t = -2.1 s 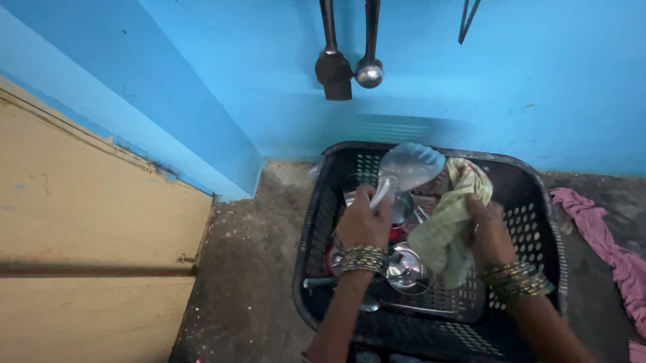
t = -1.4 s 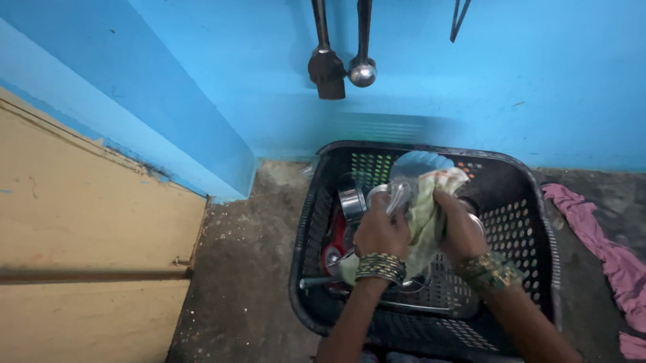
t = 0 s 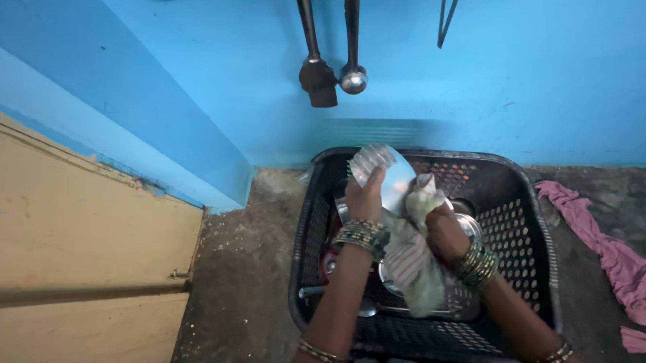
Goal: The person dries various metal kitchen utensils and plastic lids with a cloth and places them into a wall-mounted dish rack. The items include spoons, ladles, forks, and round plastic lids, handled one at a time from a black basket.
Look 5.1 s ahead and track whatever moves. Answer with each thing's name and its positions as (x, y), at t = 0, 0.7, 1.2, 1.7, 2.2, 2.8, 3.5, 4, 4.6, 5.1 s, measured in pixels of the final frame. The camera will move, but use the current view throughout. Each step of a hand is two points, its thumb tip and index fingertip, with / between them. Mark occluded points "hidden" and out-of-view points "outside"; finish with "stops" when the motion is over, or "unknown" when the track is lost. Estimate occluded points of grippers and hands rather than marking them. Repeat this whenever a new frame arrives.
pale checked drying cloth: (416, 242) (431, 257) (453, 217) (437, 180) (459, 175) (413, 165) (452, 168) (458, 161) (463, 165) (416, 199)
steel rice server with red label: (394, 192) (390, 181) (397, 182) (416, 203) (399, 212) (398, 202) (404, 196) (395, 175) (431, 175) (414, 156)
left hand: (381, 162)/(381, 159) (353, 144)/(363, 151) (404, 212)/(401, 201) (418, 220)/(414, 219) (386, 228)/(379, 225) (400, 226)/(387, 213) (389, 226)/(374, 193) (396, 190)/(394, 190) (420, 196)/(414, 220) (410, 193)/(407, 191)
right hand: (425, 217)/(414, 207) (442, 248)/(439, 248) (457, 233)/(446, 216) (445, 173)/(442, 167) (455, 206)/(452, 186) (409, 181)/(413, 161) (454, 166)/(448, 176) (442, 152)/(439, 156) (462, 122)/(463, 115) (415, 180)/(407, 179)

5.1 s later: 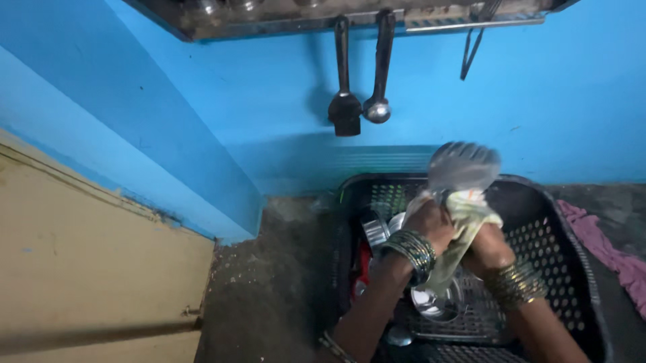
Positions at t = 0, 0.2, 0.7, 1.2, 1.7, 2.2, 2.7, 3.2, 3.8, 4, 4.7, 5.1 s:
pale checked drying cloth: (462, 224) (479, 196) (465, 198) (483, 238) (525, 222) (518, 198) (512, 194) (488, 239) (437, 206) (449, 191) (464, 236) (436, 202)
steel rice server with red label: (456, 182) (462, 163) (441, 156) (427, 171) (434, 159) (452, 170) (449, 177) (414, 193) (420, 210) (416, 215) (405, 210) (401, 178)
left hand: (456, 218)/(451, 216) (465, 220)/(459, 224) (426, 151)/(431, 148) (397, 150)/(401, 176) (403, 153)/(404, 150) (420, 179)/(419, 170) (403, 162)/(425, 174) (407, 190)/(410, 175) (408, 189)/(422, 194) (420, 196)/(423, 204) (399, 196)/(404, 207) (411, 193)/(411, 192)
right hand: (460, 205)/(451, 204) (468, 188)/(463, 189) (456, 191)/(452, 181) (477, 238)/(464, 224) (531, 193)/(526, 194) (495, 203)/(504, 184) (492, 190)/(496, 183) (498, 219)/(508, 202) (425, 207)/(426, 181) (441, 174)/(450, 152) (438, 235)/(436, 226) (422, 192)/(422, 178)

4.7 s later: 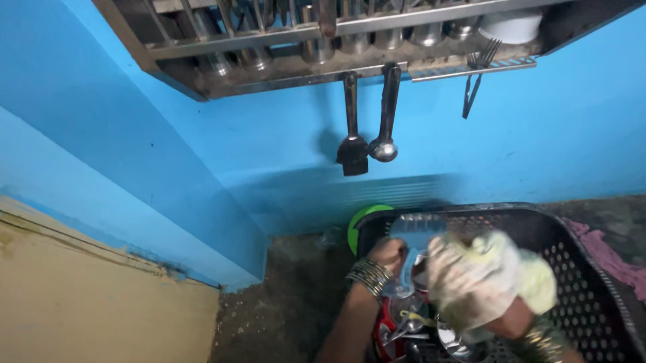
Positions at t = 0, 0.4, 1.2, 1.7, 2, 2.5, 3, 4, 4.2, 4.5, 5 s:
pale checked drying cloth: (479, 279) (447, 246) (421, 194) (408, 166) (396, 151) (376, 136) (383, 138) (370, 129) (372, 129) (371, 128) (438, 198)
steel rice server with red label: (412, 252) (405, 222) (389, 155) (380, 135) (374, 122) (356, 96) (360, 98) (354, 99) (359, 104) (353, 103) (355, 133)
left hand: (403, 238)/(411, 249) (416, 234)/(415, 232) (387, 128)/(395, 131) (350, 106)/(352, 107) (349, 85)/(337, 70) (346, 82)/(347, 73) (346, 70)/(344, 73) (337, 90)/(341, 85) (342, 99)/(346, 97) (341, 100)/(335, 94) (385, 142)/(374, 118)
right hand: (453, 280)/(449, 270) (431, 238)/(430, 223) (409, 177)/(407, 170) (397, 149)/(397, 146) (387, 133)/(387, 131) (366, 113)/(363, 101) (376, 118)/(378, 103) (360, 127)/(358, 115) (358, 125)/(357, 112) (355, 118)/(359, 118) (433, 181)/(428, 175)

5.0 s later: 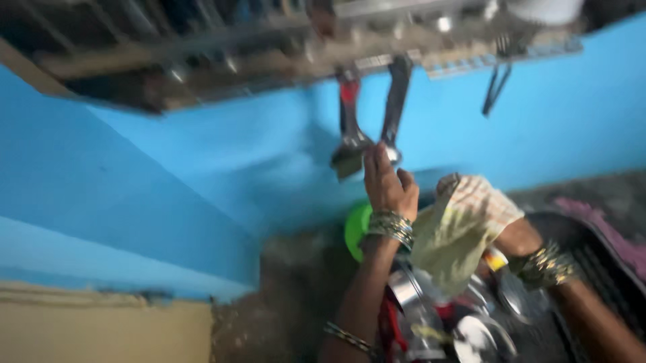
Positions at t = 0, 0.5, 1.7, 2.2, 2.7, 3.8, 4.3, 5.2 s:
pale checked drying cloth: (462, 227) (556, 352) (542, 339) (566, 303) (605, 303) (567, 279) (552, 275) (531, 290)
long-handled steel serving spoon: hidden hidden outside (536, 356) (506, 340) (538, 319) (539, 275) (499, 262)
left hand: (400, 170)/(383, 141) (484, 353)/(482, 357) (500, 350)/(488, 348) outside (533, 341)/(510, 337) (564, 331)/(545, 323) (546, 315)/(533, 308) (508, 249)/(526, 246)
right hand: (455, 207)/(448, 199) (547, 362)/(531, 354) outside/(512, 342) (549, 301)/(553, 271) (589, 298)/(580, 266) (556, 263)/(551, 254) (542, 257)/(533, 252) (508, 289)/(501, 272)

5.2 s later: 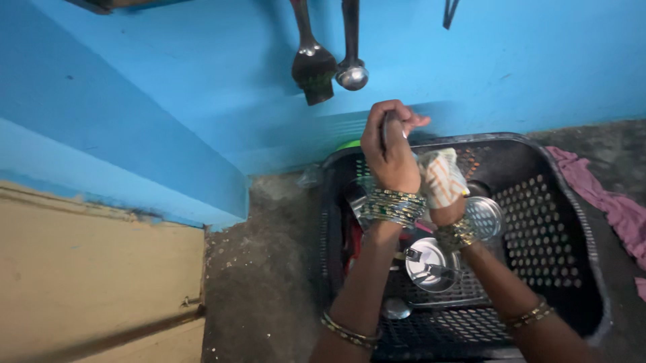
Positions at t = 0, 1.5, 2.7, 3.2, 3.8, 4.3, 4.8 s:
pale checked drying cloth: (442, 179) (456, 173) (462, 176) (465, 181) (488, 134) (455, 183) (470, 168)
long-handled steel serving spoon: (406, 146) (457, 137) (437, 134) (447, 159) (461, 177) (443, 133) (415, 178)
left hand: (394, 120)/(407, 115) (418, 167)/(413, 152) (434, 155)/(441, 157) (446, 183)/(445, 174) (454, 200)/(447, 206) (436, 152)/(439, 144) (425, 190)/(413, 153)
right hand: (424, 179)/(421, 164) (442, 177)/(435, 173) (451, 167)/(444, 175) (444, 167)/(440, 172) (480, 121)/(480, 128) (445, 184)/(440, 176) (448, 188)/(444, 173)

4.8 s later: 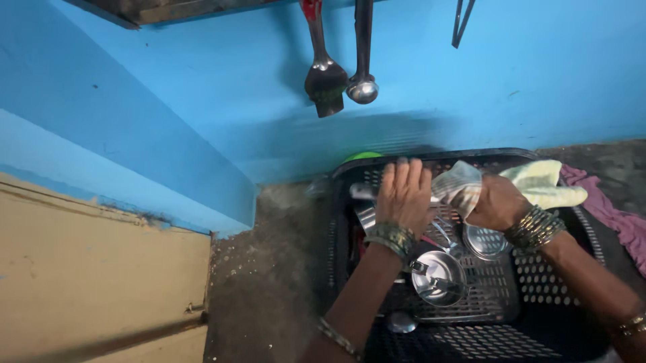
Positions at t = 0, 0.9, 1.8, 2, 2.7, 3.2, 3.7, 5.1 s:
pale checked drying cloth: (485, 189) (489, 180) (467, 202) (474, 217) (471, 201) (442, 113) (406, 71) (403, 68)
long-handled steel serving spoon: (429, 196) (457, 202) (431, 174) (452, 165) (427, 149) (418, 103) (396, 65) (398, 31)
left hand: (439, 208)/(428, 171) (446, 210)/(447, 203) (443, 194)/(444, 182) (448, 163)/(442, 125) (425, 123)/(418, 68) (413, 67)/(393, 17) (386, 23)/(377, 28) outside
right hand: (461, 207)/(457, 192) (510, 153)/(513, 148) (466, 202)/(464, 196) (482, 186)/(476, 179) (478, 174)/(475, 168) (426, 88)/(445, 74) (392, 9)/(386, 9) outside

